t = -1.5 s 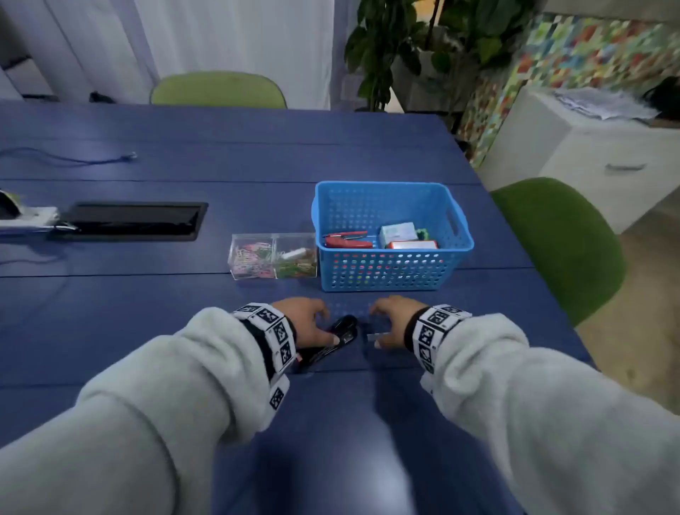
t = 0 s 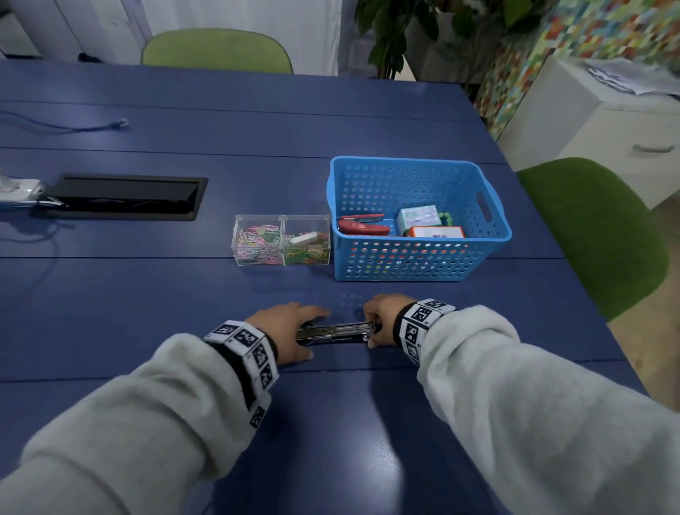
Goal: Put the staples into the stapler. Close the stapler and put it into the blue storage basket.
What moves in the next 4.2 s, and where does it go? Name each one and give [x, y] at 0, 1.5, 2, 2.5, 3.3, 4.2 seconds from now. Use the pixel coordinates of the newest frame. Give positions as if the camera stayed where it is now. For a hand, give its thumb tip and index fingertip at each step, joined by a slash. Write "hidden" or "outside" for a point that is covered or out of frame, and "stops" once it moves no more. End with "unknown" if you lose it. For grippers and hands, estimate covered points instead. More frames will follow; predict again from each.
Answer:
black stapler: [336, 333] [337, 336] [334, 335] [311, 331] [354, 310] [353, 330]
left hand: [310, 353]/[326, 312] [316, 342]/[337, 321] [316, 344]/[331, 317] [265, 348]/[264, 328] [347, 322]/[348, 295] [338, 345]/[340, 325]
right hand: [369, 344]/[372, 326] [356, 332]/[355, 329] [356, 332]/[355, 331] [363, 332]/[365, 321] [360, 322]/[363, 306] [360, 318]/[356, 316]

